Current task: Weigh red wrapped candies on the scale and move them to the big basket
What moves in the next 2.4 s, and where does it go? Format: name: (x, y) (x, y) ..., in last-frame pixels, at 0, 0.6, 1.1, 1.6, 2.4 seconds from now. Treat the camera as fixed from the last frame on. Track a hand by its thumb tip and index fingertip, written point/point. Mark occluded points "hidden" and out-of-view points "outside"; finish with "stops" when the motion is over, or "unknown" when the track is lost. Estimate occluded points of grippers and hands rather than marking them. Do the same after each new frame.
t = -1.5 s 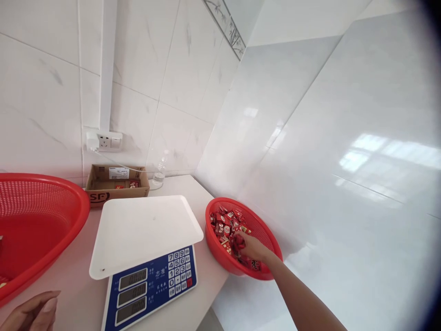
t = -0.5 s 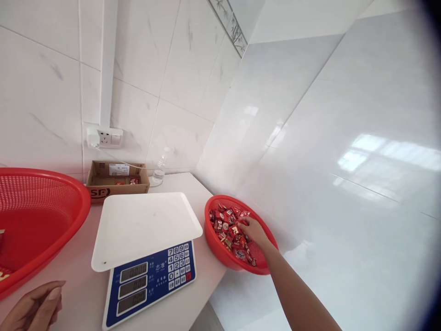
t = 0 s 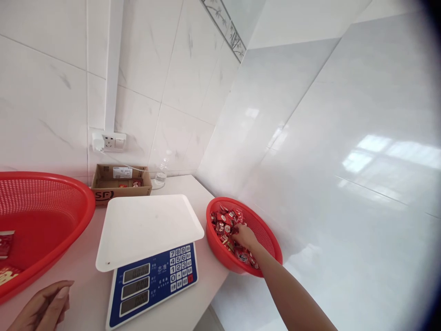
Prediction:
red candy with gold lettering: (236, 231) (173, 218) (144, 234) (144, 234) (145, 223)
red candy with white dots: hidden (184, 203) (161, 215) (160, 221) (167, 218)
red candy with white label: hidden (187, 226) (173, 228) (171, 233) (166, 231)
right hand: (234, 235)/(233, 230) (184, 218)/(181, 216) (165, 221)/(164, 217) (164, 221)/(164, 221) (160, 219)/(162, 221)

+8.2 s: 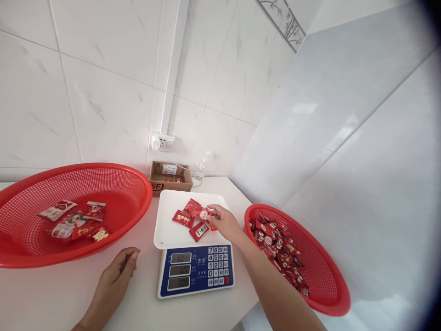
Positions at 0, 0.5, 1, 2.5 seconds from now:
right hand: (209, 215)/(206, 208) (253, 234)/(251, 226) (261, 252)/(259, 249) (216, 217)/(215, 210)

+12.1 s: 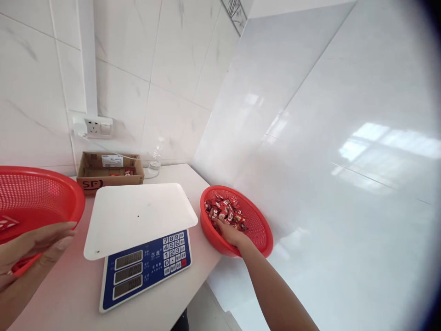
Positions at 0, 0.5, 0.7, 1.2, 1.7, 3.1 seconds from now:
orange-red candy with gold edges: hidden (228, 212) (207, 204) (140, 208) (142, 213) (145, 205)
dark red and gold candy: hidden hidden hidden (158, 208) (155, 217) (156, 208)

